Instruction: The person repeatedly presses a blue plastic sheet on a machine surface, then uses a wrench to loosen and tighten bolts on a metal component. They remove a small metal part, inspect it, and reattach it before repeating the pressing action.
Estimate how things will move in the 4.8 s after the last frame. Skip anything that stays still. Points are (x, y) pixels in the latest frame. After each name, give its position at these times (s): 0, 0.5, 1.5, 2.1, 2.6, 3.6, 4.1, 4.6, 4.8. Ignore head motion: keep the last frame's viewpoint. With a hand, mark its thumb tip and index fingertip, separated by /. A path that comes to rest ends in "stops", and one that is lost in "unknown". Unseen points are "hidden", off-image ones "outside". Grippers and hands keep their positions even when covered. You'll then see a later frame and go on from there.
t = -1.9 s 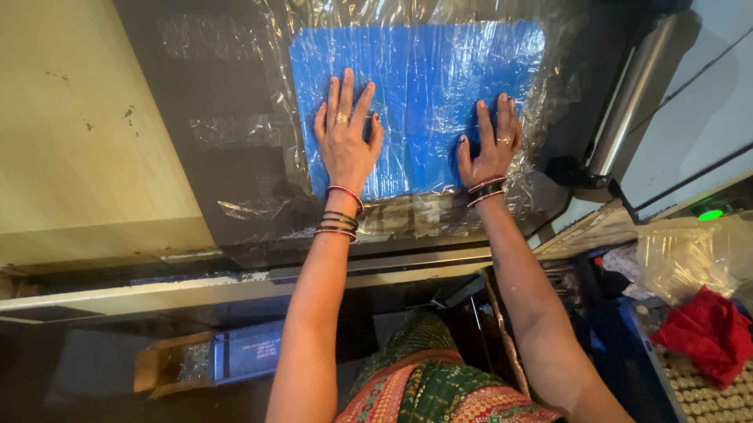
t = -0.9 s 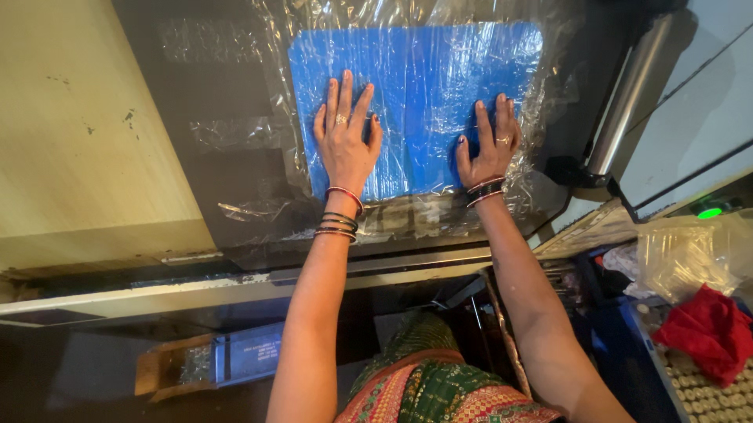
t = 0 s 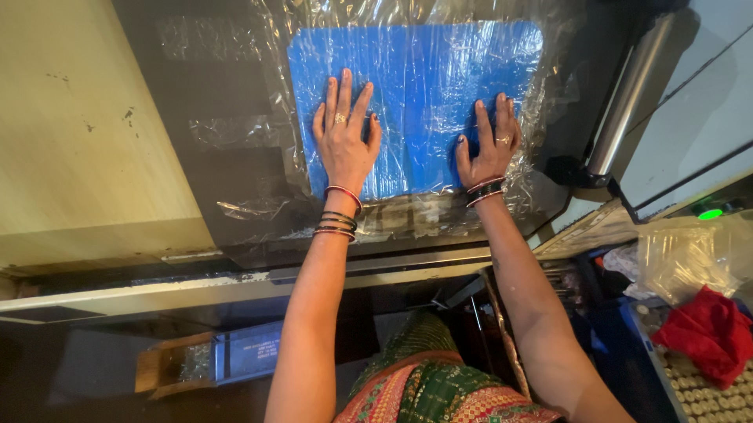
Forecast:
left hand: (371, 117)/(370, 84) (370, 117)/(369, 84) (371, 118)/(369, 85) (371, 116)/(369, 83) (370, 115)/(369, 83) (374, 119)/(372, 86) (381, 115)/(382, 86) (581, 197)/(585, 176) (603, 199)/(601, 173)
right hand: (464, 136)/(481, 102) (464, 136)/(481, 102) (465, 137)/(481, 103) (465, 136)/(480, 101) (464, 135)/(481, 101) (467, 137)/(483, 102) (489, 148)/(499, 110) (606, 154)/(619, 151) (626, 169)/(641, 155)

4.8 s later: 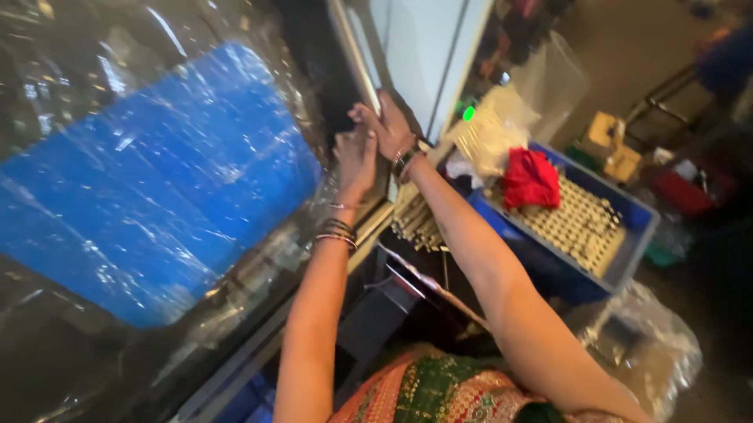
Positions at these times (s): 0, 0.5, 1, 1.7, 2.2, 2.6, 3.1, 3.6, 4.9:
sliding machine door with blue sheet and steel handle: (159, 186) (190, 221) (167, 398) outside outside stops
slim steel rod: hidden hidden hidden hidden hidden (62, 314) (81, 303) (87, 311) (454, 260)
left hand: (373, 136)/(361, 116) (355, 159)/(346, 146) (165, 381)/(223, 317) outside (84, 318)/(82, 313) (53, 316)/(50, 312) (58, 311)/(62, 305) (60, 318)/(57, 316) (459, 281)/(454, 266)
right hand: (363, 107)/(367, 88) (359, 138)/(355, 129) (464, 197)/(447, 192) (426, 140)/(415, 142) (441, 152)/(435, 154) (464, 141)/(461, 145) (464, 138)/(459, 138) (440, 160)/(438, 153) (466, 263)/(466, 249)

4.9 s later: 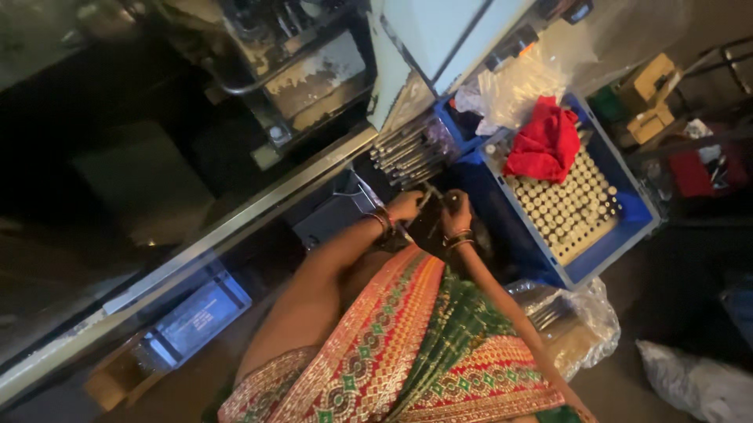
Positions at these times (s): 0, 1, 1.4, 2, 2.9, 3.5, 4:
slim steel rod: (433, 193) (391, 211) stops
slim steel rod: hidden (79, 81) (48, 59) (49, 41) (40, 42) (31, 56) (36, 59)
left hand: (428, 214)/(430, 198) (59, 80)/(58, 82) (12, 51)/(6, 55) (12, 39)/(26, 53) outside outside outside
right hand: (444, 200)/(450, 187) (510, 65)/(498, 75) (503, 58)/(485, 66) (505, 57)/(485, 70) (504, 62)/(492, 73) (500, 62)/(488, 69) (526, 62)/(494, 57)

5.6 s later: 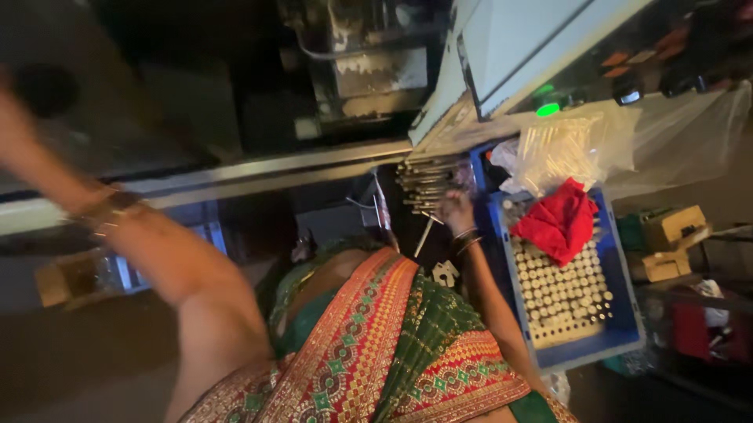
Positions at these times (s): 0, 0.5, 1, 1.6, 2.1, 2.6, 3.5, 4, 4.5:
sliding machine door with blue sheet and steel handle: (29, 100) (76, 26) (145, 43) (225, 122) stops
slim steel rod: (424, 237) (414, 239) (412, 269) (389, 201) (387, 209) (395, 187) (450, 244) (455, 250) (441, 226)
small cross-shaped metal gauge: (432, 216) (419, 222) (409, 227) (384, 197) (374, 195) (384, 177) (427, 213) stops
flat notched steel snap gauge: (445, 273) (445, 273) (445, 273) (445, 273) (445, 273) (445, 273) (445, 273) (445, 256) (429, 234)
left hand: (53, 83)/outside (287, 62)/(271, 17) (383, 90)/(366, 37) (379, 202)/(384, 183) (372, 195)/(381, 192) (384, 181)/(394, 173) (430, 231)/(435, 225) (427, 234)/(431, 227) (420, 244)/(422, 241)
right hand: (443, 197)/(445, 188) (419, 222)/(428, 208) (409, 225)/(408, 226) (388, 218)/(394, 203) (399, 227)/(402, 220) (404, 205)/(406, 194) (443, 252)/(450, 250) (449, 260)/(459, 251) (432, 235)/(432, 238)

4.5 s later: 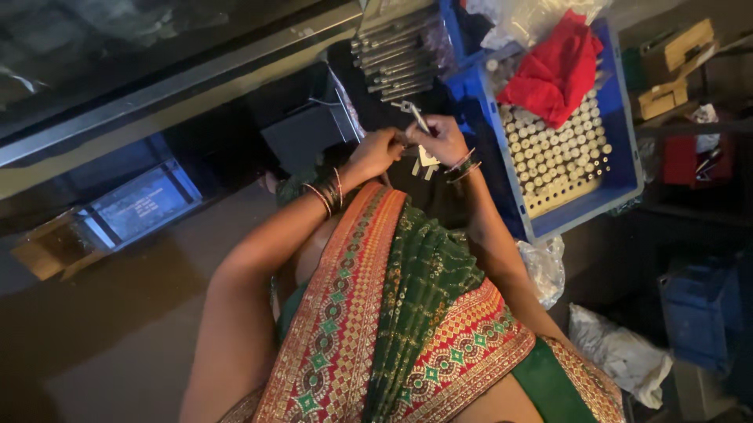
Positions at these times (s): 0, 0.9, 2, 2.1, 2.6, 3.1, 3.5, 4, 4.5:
slim steel rod: (420, 120) (412, 115) (395, 130) (397, 130) (409, 133) (421, 132) (434, 118) (431, 108) (411, 123)
flat notched steel snap gauge: (406, 140) (387, 118) (382, 128) (383, 128) (386, 126) (356, 135) (362, 152) hidden hidden
flat notched steel snap gauge: hidden hidden hidden hidden hidden (420, 149) (410, 142) (404, 129) (410, 131)
left hand: (399, 146)/(401, 141) (374, 114)/(385, 120) (369, 105)/(377, 127) (368, 105)/(378, 128) (369, 111)/(381, 119) (352, 109)/(355, 125) (363, 125)/(368, 130) (391, 132)/(398, 135) (395, 126)/(404, 136)
right hand: (411, 134)/(412, 137) (418, 118)/(411, 113) (394, 131)/(401, 143) (396, 128)/(403, 144) (394, 144)/(418, 145) (411, 142)/(425, 141) (417, 135)/(425, 132) (411, 139)/(417, 111) (392, 148)/(409, 106)

